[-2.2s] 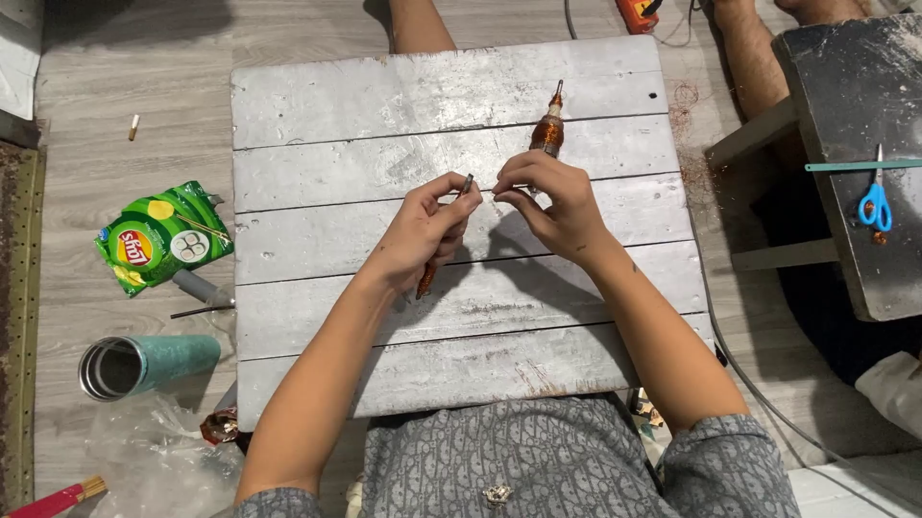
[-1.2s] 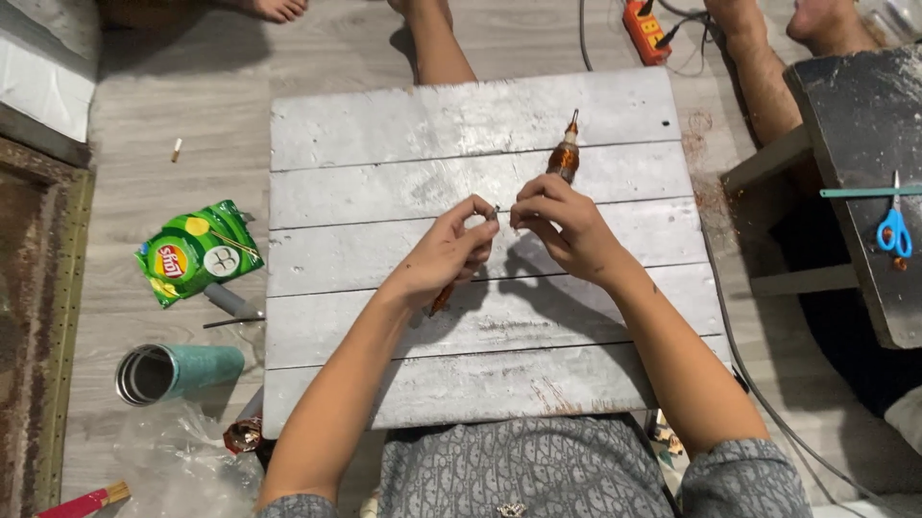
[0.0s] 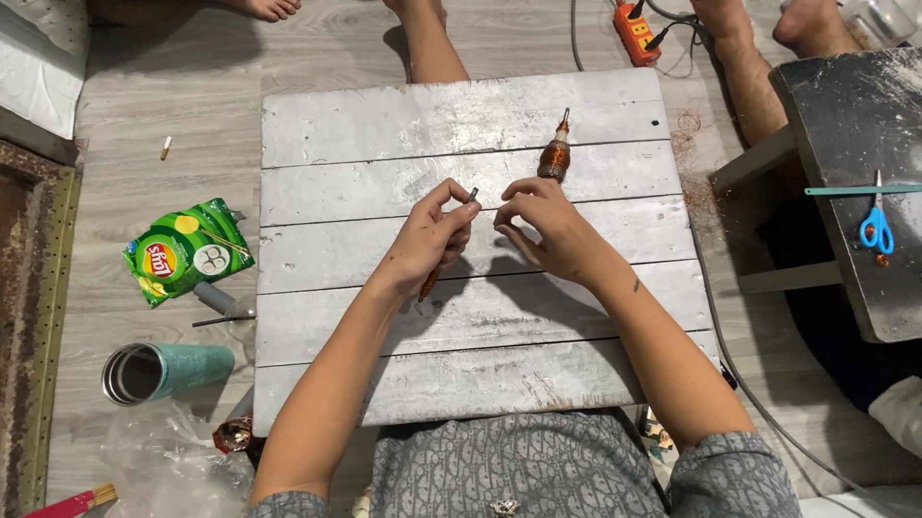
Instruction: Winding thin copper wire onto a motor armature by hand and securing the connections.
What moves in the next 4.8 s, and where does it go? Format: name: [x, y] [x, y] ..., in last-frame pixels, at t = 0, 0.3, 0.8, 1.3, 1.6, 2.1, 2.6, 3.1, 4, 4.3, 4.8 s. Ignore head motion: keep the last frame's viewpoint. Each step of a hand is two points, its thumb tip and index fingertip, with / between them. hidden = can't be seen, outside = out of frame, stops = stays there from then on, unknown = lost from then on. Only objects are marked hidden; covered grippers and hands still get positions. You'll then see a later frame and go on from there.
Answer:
slim metal rod wound with copper wire: [448, 245] [445, 240] [437, 238] [459, 232] [455, 231] [445, 236] [446, 245] [459, 258] [446, 231] [452, 269] [449, 232]
left hand: [475, 202]/[470, 208] [468, 195]/[465, 202] [458, 190]/[456, 197] [489, 202]/[485, 213] [486, 204]/[483, 214] [475, 201]/[474, 207] [471, 227]/[469, 207] [490, 252]/[488, 246] [470, 218]/[474, 205] [486, 250]/[489, 239] [476, 213]/[479, 202]
right hand: [501, 223]/[500, 222] [501, 212]/[501, 215] [517, 203]/[521, 206] [492, 222]/[490, 201] [502, 213]/[499, 217] [510, 213]/[504, 226] [502, 229]/[489, 240] [516, 244]/[488, 244] [500, 235]/[502, 248] [509, 223]/[518, 239] [500, 236]/[505, 246]

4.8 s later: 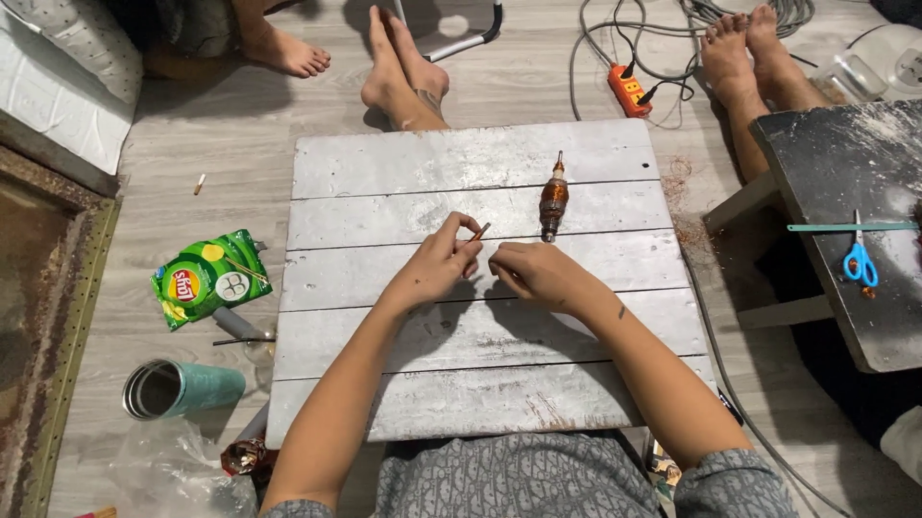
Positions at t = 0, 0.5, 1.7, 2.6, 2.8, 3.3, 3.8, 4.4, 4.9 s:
slim metal rod wound with copper wire: [452, 260] [453, 299] [459, 284] [456, 266] [455, 264] [454, 258] [451, 256] stops
left hand: [477, 244]/[479, 235] [477, 245]/[480, 238] [485, 273]/[493, 280] [480, 248]/[485, 252] [481, 240]/[485, 249] [477, 234]/[485, 246] [473, 234]/[482, 242] [469, 226]/[475, 236] [475, 227]/[479, 235]
right hand: [499, 264]/[504, 273] [502, 260]/[502, 265] [509, 248]/[509, 260] [498, 250]/[492, 244] [501, 246]/[492, 231] [506, 240]/[506, 222] [502, 231]/[503, 230] [499, 234]/[492, 226] [507, 230]/[500, 228]

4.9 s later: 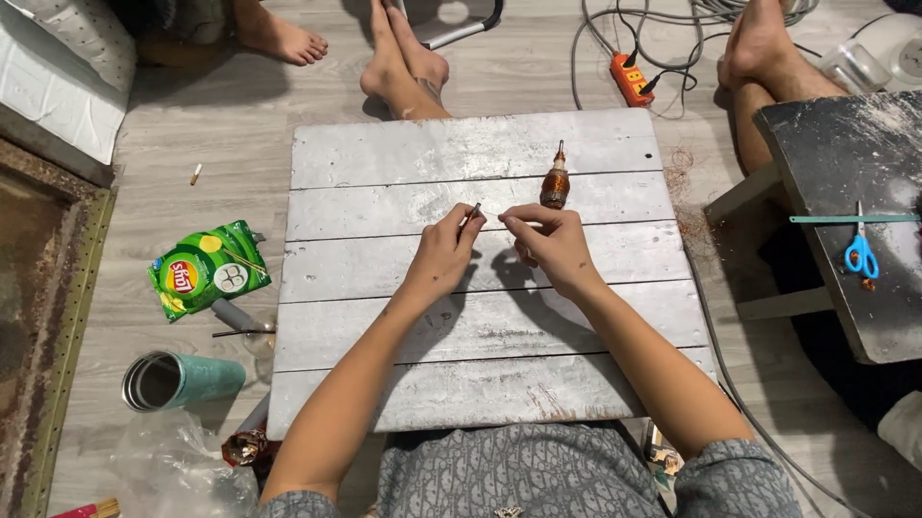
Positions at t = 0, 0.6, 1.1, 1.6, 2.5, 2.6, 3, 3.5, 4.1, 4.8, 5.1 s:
slim metal rod wound with copper wire: [451, 242] [452, 244] [454, 245] [456, 247] [455, 248] [455, 249] [460, 252] [461, 252] [436, 231] [417, 226] [410, 219]
left hand: [479, 218]/[482, 227] [478, 220]/[486, 227] [482, 221]/[487, 231] [485, 221]/[488, 230] [483, 223]/[489, 232] [482, 223]/[487, 233] [488, 228]/[493, 238] [493, 230]/[495, 238] [463, 205]/[469, 214] [436, 197]/[444, 208] [429, 194]/[439, 205]
right hand: [511, 221]/[504, 219] [504, 238]/[497, 219] [510, 219]/[507, 218] [512, 231]/[513, 217] [501, 242]/[500, 226] [501, 236]/[501, 226] [516, 214]/[514, 230] [524, 219]/[515, 207] [508, 222]/[515, 238] [515, 217]/[512, 218] [507, 223]/[504, 225]

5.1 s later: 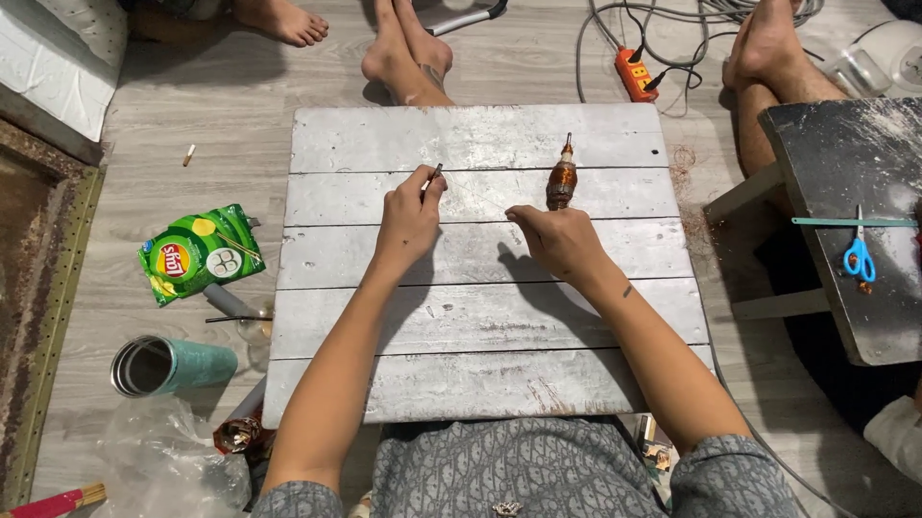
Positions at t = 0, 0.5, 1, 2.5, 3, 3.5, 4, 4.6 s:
slim metal rod wound with copper wire: [418, 204] [422, 202] [464, 239] [458, 280] [455, 252] [446, 247] [455, 266] [465, 269]
left hand: [438, 179]/[447, 190] [447, 176]/[453, 196] [494, 220]/[490, 238] [488, 286]/[491, 306] [477, 247]/[487, 267] [472, 240]/[477, 261] [485, 271]/[491, 285] [496, 273]/[495, 288]
right hand: [517, 213]/[513, 214] [527, 227]/[524, 229] [504, 228]/[494, 223] [517, 249]/[499, 250] [506, 250]/[493, 253] [502, 269]/[500, 268] [504, 254]/[508, 261] [511, 245]/[506, 253]

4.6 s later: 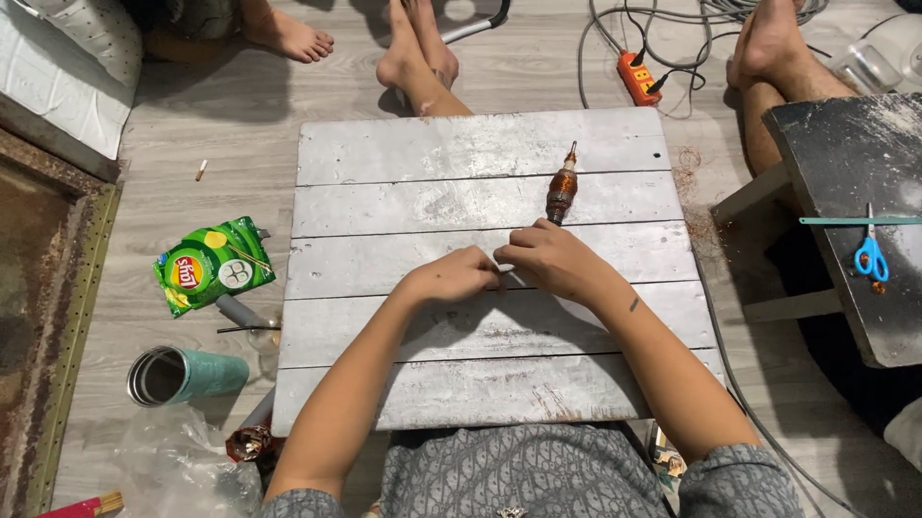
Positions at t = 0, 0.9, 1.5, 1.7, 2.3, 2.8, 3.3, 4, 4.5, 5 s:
slim metal rod wound with copper wire: [465, 278] [458, 251] [460, 261] [459, 253] [450, 252] [457, 280] [460, 247] [444, 237] [424, 222] [436, 221]
copper-wound motor armature: [562, 190] [562, 190] [562, 190] [562, 190] [562, 190] [562, 190] [562, 190] [546, 209] [560, 210] [566, 197]
left hand: [496, 281]/[496, 296] [487, 244]/[486, 262] [482, 253]/[479, 276] [487, 243]/[487, 266] [476, 244]/[474, 262] [483, 278]/[480, 295] [487, 226]/[480, 257] [470, 213]/[466, 239] [432, 178]/[441, 211] [461, 190]/[458, 222]
right hand: [509, 252]/[505, 261] [510, 249]/[503, 255] [507, 249]/[502, 258] [506, 250]/[497, 254] [500, 253]/[500, 260] [507, 255]/[499, 260] [504, 243]/[494, 246] [561, 210]/[534, 196] [552, 221]/[540, 192] [547, 207]/[566, 184]

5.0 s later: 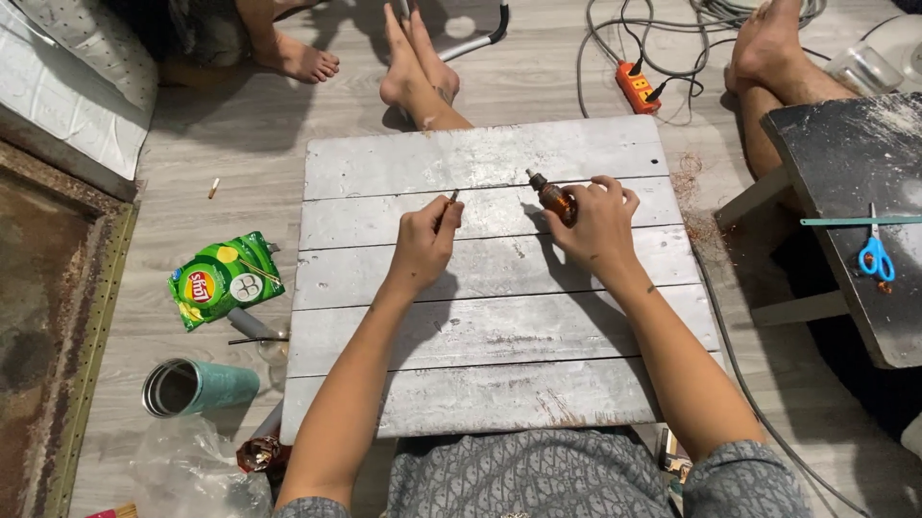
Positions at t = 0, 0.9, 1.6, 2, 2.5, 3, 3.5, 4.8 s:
slim metal rod wound with copper wire: [435, 230] [413, 270] [405, 243] [411, 242] [363, 263] [358, 317] [277, 213] [396, 272]
copper-wound motor armature: [558, 203] [606, 231] [601, 279] [596, 286] [640, 244] [592, 203] [580, 241] [608, 213]
left hand: [459, 200]/[457, 231] [420, 222]/[423, 257] [437, 213]/[432, 247] [439, 206]/[440, 237] [376, 220]/[382, 255] [390, 281]/[389, 316] [292, 169]/[303, 213] [436, 251]/[421, 253]
right hand: [546, 215]/[564, 192] [602, 245]/[596, 220] [598, 297]/[604, 267] [602, 303]/[586, 274] [649, 257]/[621, 230] [582, 216]/[598, 187] [583, 255]/[575, 227] [615, 222]/[617, 168]

